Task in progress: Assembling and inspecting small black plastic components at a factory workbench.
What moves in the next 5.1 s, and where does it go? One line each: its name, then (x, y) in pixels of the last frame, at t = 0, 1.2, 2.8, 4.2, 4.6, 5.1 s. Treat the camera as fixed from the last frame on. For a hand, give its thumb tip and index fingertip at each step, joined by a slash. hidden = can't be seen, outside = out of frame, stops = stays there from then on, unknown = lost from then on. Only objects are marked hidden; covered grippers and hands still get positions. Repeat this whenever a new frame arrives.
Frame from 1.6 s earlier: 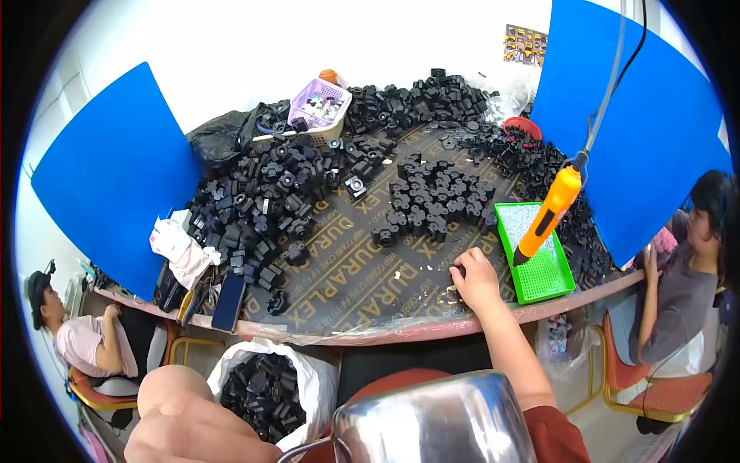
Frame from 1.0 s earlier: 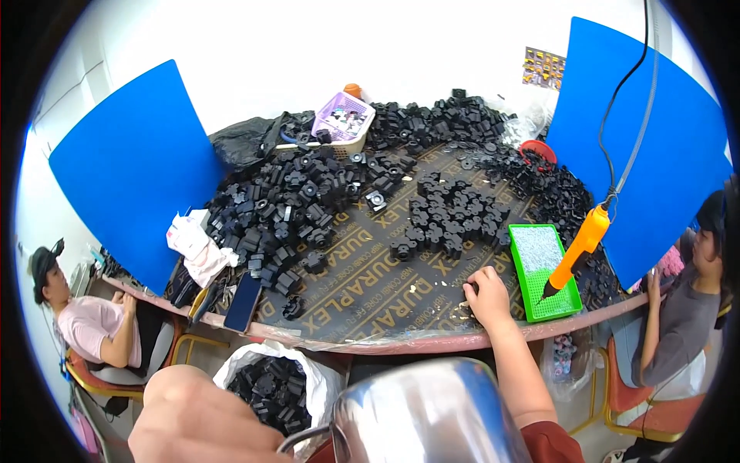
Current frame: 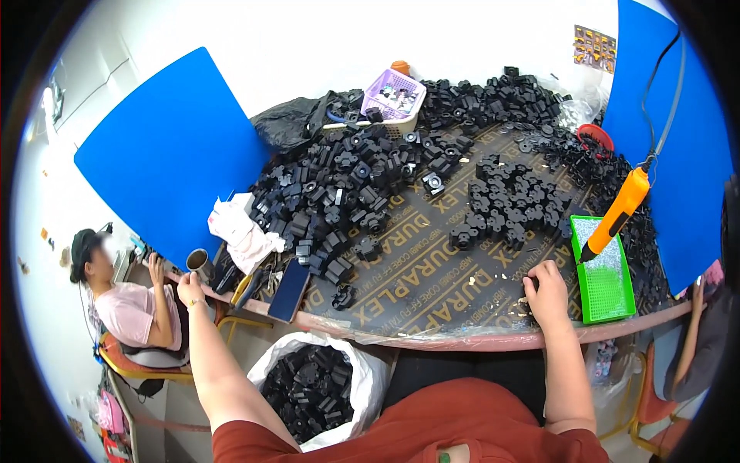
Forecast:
steel mug: (199, 262) (220, 262) stops
black plastic housing: hidden (422, 218) (438, 210) (446, 205) (471, 217) (475, 219)
handful of small black inserts: hidden hidden (586, 163) (521, 258) (529, 268) (529, 268)
left hand: (195, 271)/(193, 272) (421, 224)/(421, 209) (422, 209)/(439, 205) (432, 203)/(444, 196) (461, 218)/(460, 190) (470, 226)/(467, 199)
right hand: (529, 280)/(534, 277) (556, 222)/(563, 217) (575, 185)/(586, 161) (515, 291)/(521, 280) (527, 283)/(526, 274) (510, 277)/(507, 266)

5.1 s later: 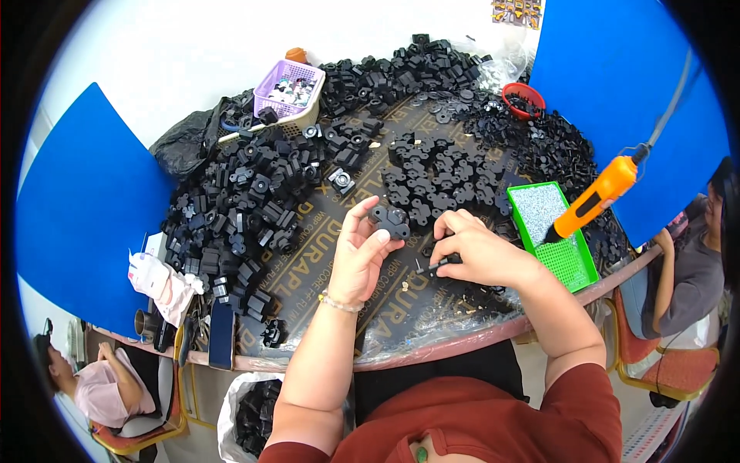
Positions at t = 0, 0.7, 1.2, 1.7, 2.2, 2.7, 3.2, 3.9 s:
black plastic housing: (390, 221) (397, 228) (408, 231) (411, 246) (404, 254) (394, 237) hidden hidden
black housing with silver plate: (340, 181) (340, 181) (340, 181) (340, 181) (340, 181) (336, 176) (395, 208) (418, 225)
small black plastic insert: (443, 264) (413, 238) hidden hidden hidden hidden hidden hidden
left hand: (385, 231)/(376, 198) (404, 243)/(389, 205) (405, 249)/(394, 209) (405, 269)/(396, 225) (341, 211)/(342, 193) (338, 186)/(328, 162) (393, 225)/(383, 187) (413, 245)/(402, 203)
right hand: (445, 275)/(440, 264) (424, 237)/(413, 234) (419, 251)/(429, 225) (419, 273)/(424, 222) (416, 270)/(412, 252) (426, 245)/(416, 233) (440, 275)/(436, 259) (441, 229)/(435, 214)

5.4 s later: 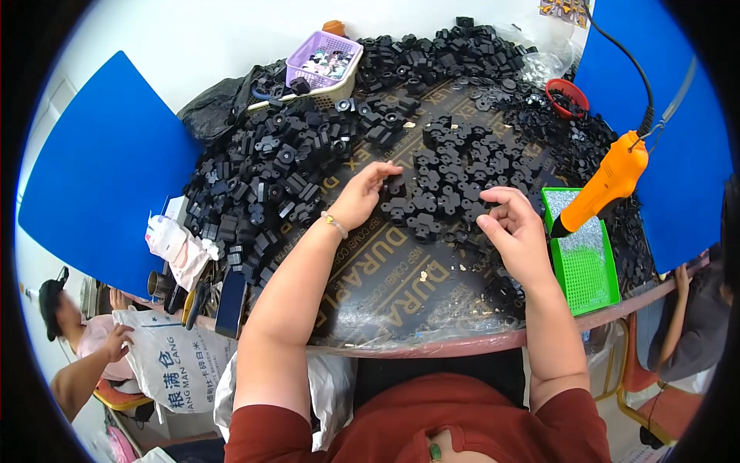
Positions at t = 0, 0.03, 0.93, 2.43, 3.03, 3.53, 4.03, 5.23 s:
black plastic housing: hidden hidden (422, 191) (426, 222) (427, 221) (427, 223) (426, 221) (378, 171)
left hand: (377, 195)/(397, 172) (377, 193)/(396, 167) (417, 192)/(406, 160) (432, 240)/(419, 200) (435, 239)/(418, 203) (438, 242)/(421, 204) (435, 239)/(421, 203) (363, 139)/(379, 123)
right hand: (482, 220)/(484, 198) (482, 221)/(484, 199) (470, 267)/(472, 254) (462, 229)/(454, 220) (463, 224)/(454, 216) (458, 229)/(453, 219) (453, 233)/(451, 223) (446, 293)/(445, 275)

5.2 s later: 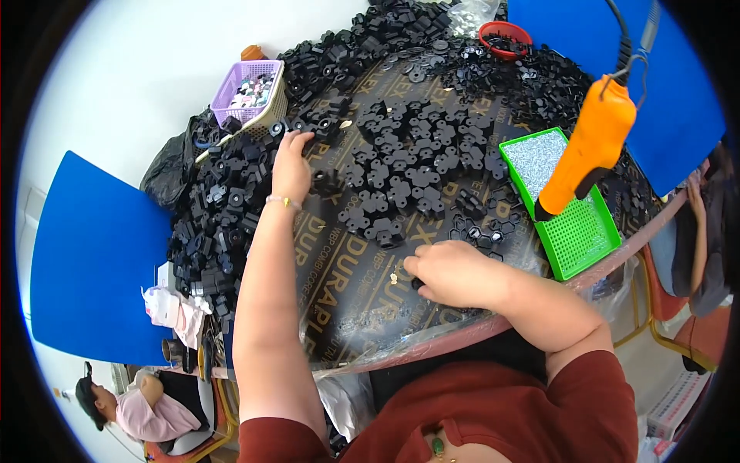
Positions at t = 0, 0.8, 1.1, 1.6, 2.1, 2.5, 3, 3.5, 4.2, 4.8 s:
black plastic housing: hidden hidden hidden hidden (349, 179) (378, 229) (387, 234) (309, 214) (328, 215) hidden
black plastic housing: hidden hidden hidden hidden hidden hidden hidden hidden (298, 141) (330, 146)
small black plastic insert: (416, 282) (408, 267) (411, 267) (413, 261) (429, 204) (405, 228) (400, 235) hidden hidden hidden
left hand: (301, 156)/(312, 135) (315, 189)/(315, 164) (326, 196)/(330, 174) (330, 141)/(326, 114) (326, 172)/(343, 150) (367, 239)/(370, 204) (382, 248)/(382, 211) (319, 231)/(308, 203) (303, 151)/(299, 130) (313, 155)/(318, 130)
right hand: (423, 288)/(417, 270) (423, 276)/(412, 264) (425, 274)/(416, 263) (426, 267)/(414, 256) (431, 212)/(423, 190) (415, 218)/(403, 201) (405, 232)/(396, 211) (435, 210)/(442, 201) (451, 240)/(445, 232) (428, 217)/(423, 196)

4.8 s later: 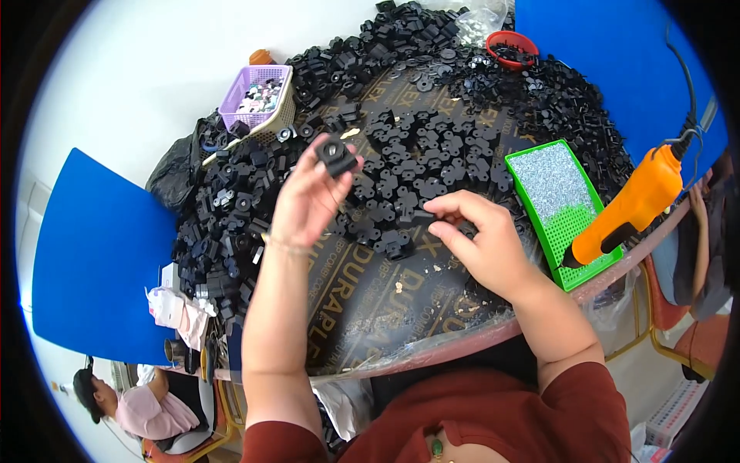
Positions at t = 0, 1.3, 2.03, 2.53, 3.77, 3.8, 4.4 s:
black plastic housing: (335, 156) (365, 231) (338, 224) hidden hidden hidden hidden
black plastic housing: hidden hidden hidden hidden (322, 221) (329, 214) (381, 232)
small black plastic insert: hidden hidden hidden hidden (421, 206) (418, 195) (389, 231)
left hand: (319, 165)/(323, 139) (351, 246)/(332, 211) (357, 244)/(323, 188) (329, 162)/(311, 134) (322, 234)/(310, 202) (327, 228)/(316, 197) (381, 242)/(375, 212)
right hand: (433, 229)/(428, 209) (411, 241)/(413, 218) (474, 259)/(473, 241) (476, 261)/(469, 250) (420, 227)/(421, 205) (413, 217)/(413, 191) (396, 233)/(385, 220)

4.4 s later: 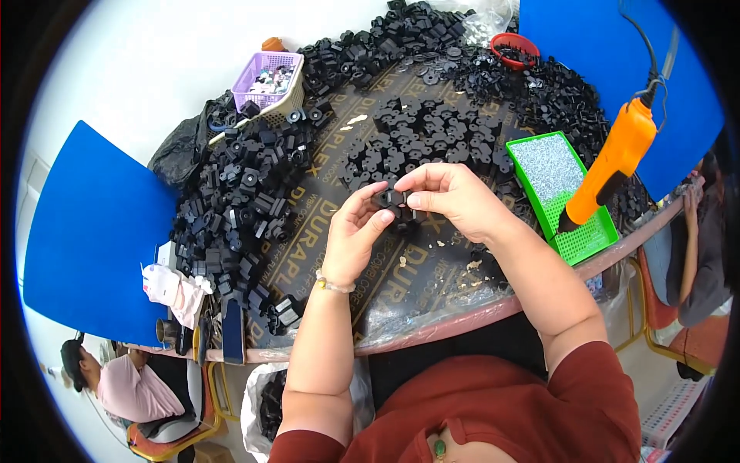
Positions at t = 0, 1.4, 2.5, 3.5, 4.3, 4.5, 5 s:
black plastic housing: (392, 203) (387, 197) (419, 204) hidden hidden hidden hidden
black plastic housing: hidden hidden (303, 298) (368, 196) (378, 195) stops
small black plastic insert: hidden hidden hidden (473, 209) (401, 173) (395, 181) (391, 188)
left hand: (392, 212)/(386, 185) (381, 214)/(373, 179) (316, 314)/(301, 272) (351, 200)/(358, 170) (384, 219)/(361, 189) stops
right hand: (407, 202)/(397, 190) (409, 214)/(394, 206) (431, 220)/(422, 209) (462, 218)/(447, 203) (417, 175)/(416, 164) (412, 181)/(411, 171) (402, 191)/(403, 186)

